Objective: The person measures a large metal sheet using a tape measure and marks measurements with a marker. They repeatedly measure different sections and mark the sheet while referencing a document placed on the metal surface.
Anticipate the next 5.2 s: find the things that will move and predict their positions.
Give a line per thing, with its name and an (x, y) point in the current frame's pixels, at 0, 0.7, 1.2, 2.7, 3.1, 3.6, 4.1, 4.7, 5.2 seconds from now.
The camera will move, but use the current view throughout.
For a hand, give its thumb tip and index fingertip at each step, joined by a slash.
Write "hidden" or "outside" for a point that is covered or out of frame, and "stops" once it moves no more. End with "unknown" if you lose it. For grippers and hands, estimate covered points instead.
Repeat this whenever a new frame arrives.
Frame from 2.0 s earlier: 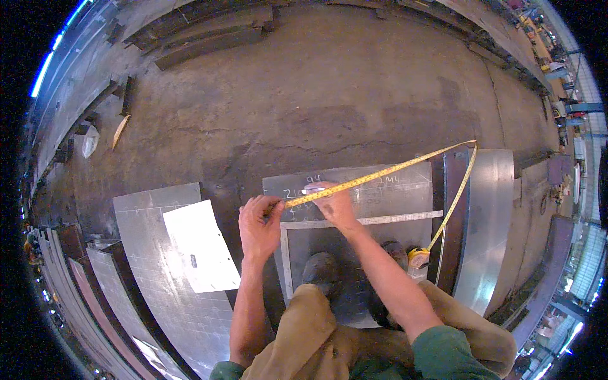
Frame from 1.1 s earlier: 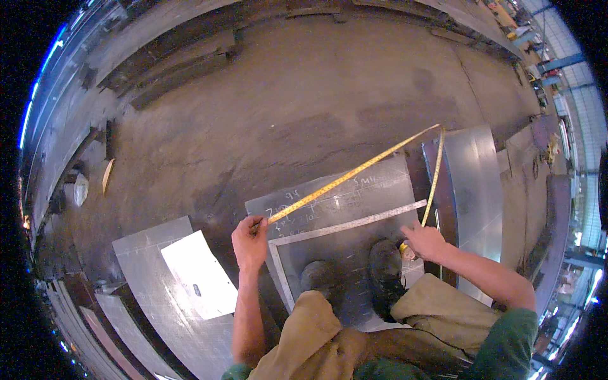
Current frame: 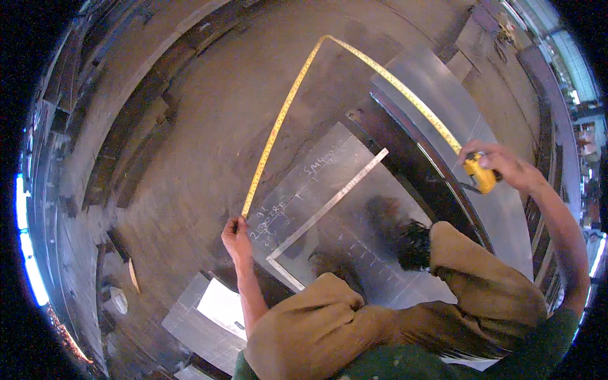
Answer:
yellow tape measure: (326, 38) (453, 55) (464, 119) (427, 242) (428, 255) (427, 255) (428, 254) (426, 245) (432, 243)
left hand: (241, 218)/(244, 221) (276, 233)/(274, 236) (341, 307)/(332, 307) (369, 309)/(367, 309) (371, 307)/(371, 305) (372, 307)/(371, 306) (370, 309)/(368, 309) (362, 318)/(361, 316) (360, 317)/(360, 314)
right hand: (477, 163)/(462, 165) (519, 170)/(503, 163) (501, 191)/(489, 185) (465, 249)/(473, 238) (466, 227)/(469, 217) (460, 214)/(458, 211) (459, 212)/(458, 210) (465, 259)/(472, 243) (461, 259)/(472, 244)

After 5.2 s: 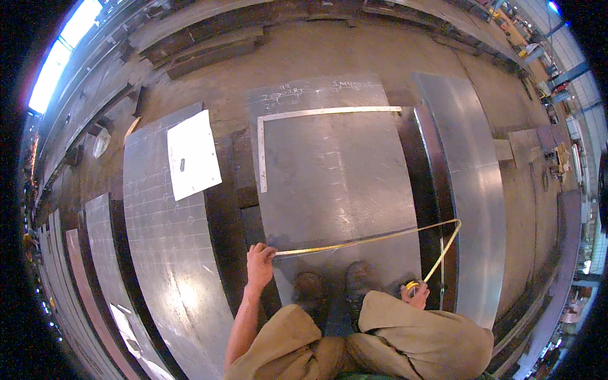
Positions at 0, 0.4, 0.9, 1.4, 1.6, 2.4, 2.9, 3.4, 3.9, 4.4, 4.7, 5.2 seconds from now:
yellow tape measure: (385, 236) (381, 236) (384, 235) (384, 236) (381, 236) (373, 237) (371, 239) (372, 238) (370, 240) (377, 245) (377, 241) (374, 238)
left hand: (272, 254)/(274, 251) (280, 256)/(283, 253) (281, 252)/(284, 250) (284, 254)/(286, 252) (284, 254)/(285, 252) (284, 256)/(283, 254) (283, 256)/(282, 253) (282, 257)/(281, 254) (281, 257)/(285, 254) (284, 268)/(289, 259) (283, 264)/(287, 257) (285, 255)/(287, 253)
right hand: (401, 289)/(420, 281) (402, 287)/(422, 282) (402, 288)/(422, 281) (424, 246)/(434, 237) (428, 226)/(428, 218) (432, 226)/(426, 221) (434, 228)/(428, 221) (432, 226)/(427, 220) (428, 224)/(427, 222) (429, 234)/(430, 231) (429, 224)/(430, 227) (427, 225)/(428, 222)

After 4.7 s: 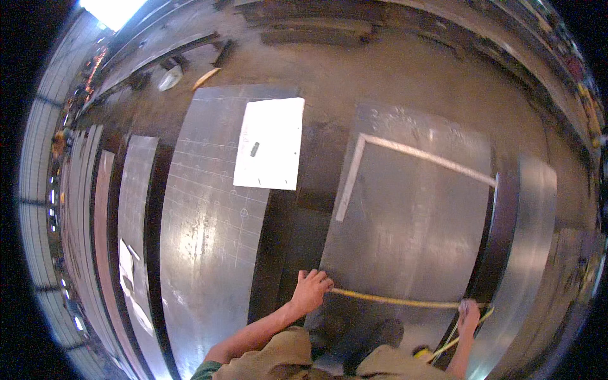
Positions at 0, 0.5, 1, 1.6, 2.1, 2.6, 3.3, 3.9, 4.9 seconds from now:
small white chalk marker: (463, 308) (464, 304) (463, 305) (461, 304) (419, 313) (394, 307) (384, 307) (392, 305) (401, 304)
left hand: (322, 290)/(329, 285) (328, 283)/(331, 282) (326, 283)/(328, 281) (323, 282)/(326, 278) (324, 282)/(326, 279) (322, 281)/(324, 277) (316, 278)/(318, 275) (322, 281)/(324, 279) (323, 283)/(325, 280)
right hand: (465, 302)/(465, 305) (464, 303)/(466, 300) (462, 306)/(465, 300) (461, 305)/(463, 299) (420, 313)/(424, 312) (393, 310)/(394, 304) (384, 309)/(386, 305) (390, 307)/(393, 306) (399, 307)/(401, 305)

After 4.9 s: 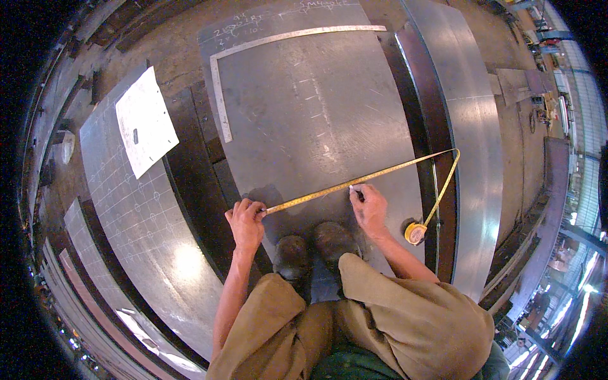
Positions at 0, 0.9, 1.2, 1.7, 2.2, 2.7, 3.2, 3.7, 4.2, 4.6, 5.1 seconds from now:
small white chalk marker: (352, 189) (342, 192) (340, 194) (354, 227) (342, 191) (341, 193) (341, 193) (358, 221) (430, 158) (424, 155) (419, 159)
right hand: (352, 193)/(354, 190) (342, 196)/(344, 193) (339, 198)/(342, 192) (360, 230)/(361, 227) (343, 192)/(346, 192) (341, 193)/(344, 194) (338, 196)/(342, 193) (360, 223)/(359, 217) (430, 161)/(430, 151) (425, 157)/(424, 154) (420, 160)/(419, 155)

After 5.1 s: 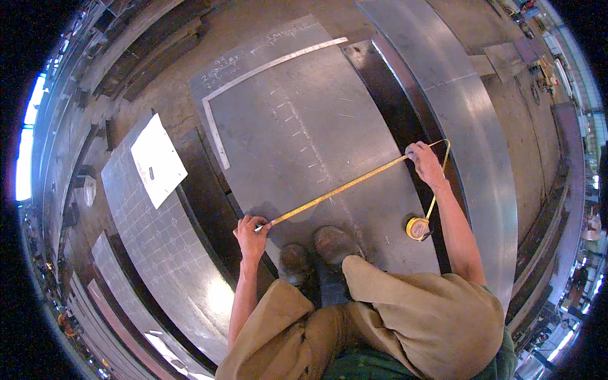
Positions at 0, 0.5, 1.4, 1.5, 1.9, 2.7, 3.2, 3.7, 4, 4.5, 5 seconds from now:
yellow tape measure: (361, 178) (359, 179) (360, 178) (360, 179) (360, 180) (361, 180) (349, 187) (306, 214) (375, 172) (363, 179) (374, 175)
small white chalk marker: (410, 155) (402, 155) (402, 154) (402, 154) (405, 156) (347, 224) (303, 184) hidden hidden hidden hidden
white paper document: (158, 161) (158, 161) (158, 161) (158, 161) (158, 161) (158, 161) (158, 161) (160, 167) (176, 205) (195, 242) (197, 237)
left hand: (269, 226)/(265, 223) (271, 226)/(266, 223) (270, 226)/(266, 224) (270, 226)/(266, 224) (272, 225)/(268, 222) (277, 222)/(275, 220) (283, 222)/(280, 216) (284, 222)/(283, 212) (289, 223)/(285, 214) (292, 213)/(282, 204) (299, 210)/(291, 199)
right hand: (411, 155)/(409, 151) (406, 159)/(402, 150) (404, 157)/(401, 151) (404, 157)/(401, 151) (406, 158)/(403, 150) (342, 226)/(350, 219) (295, 193)/(312, 184) (186, 151)/(194, 145) (209, 200)/(214, 194) (228, 232)/(227, 227) (223, 226)/(222, 222)

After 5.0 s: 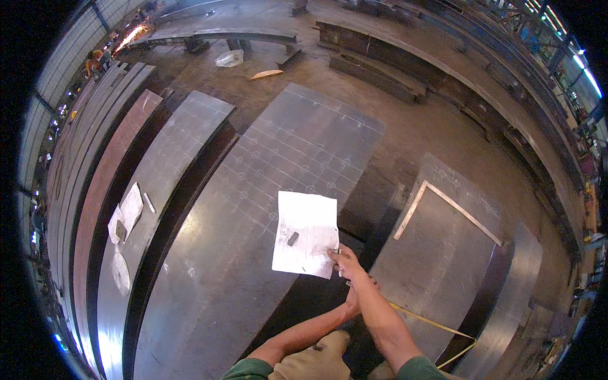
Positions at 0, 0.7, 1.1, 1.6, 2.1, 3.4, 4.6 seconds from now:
yellow tape measure: (437, 325) (443, 325) (429, 322) (428, 322) (429, 320) (426, 320) (423, 319)
white paper document: (306, 235) (415, 238) (433, 249) stops
left hand: (374, 297)/(377, 286) (360, 293)/(363, 286) (355, 291)/(358, 286) stops
right hand: (324, 250)/(323, 245) (417, 268)/(417, 271) (477, 309)/(483, 306) (428, 339)/(432, 337) (455, 331)/(461, 325) (452, 331)/(452, 328) (449, 334)/(451, 327)

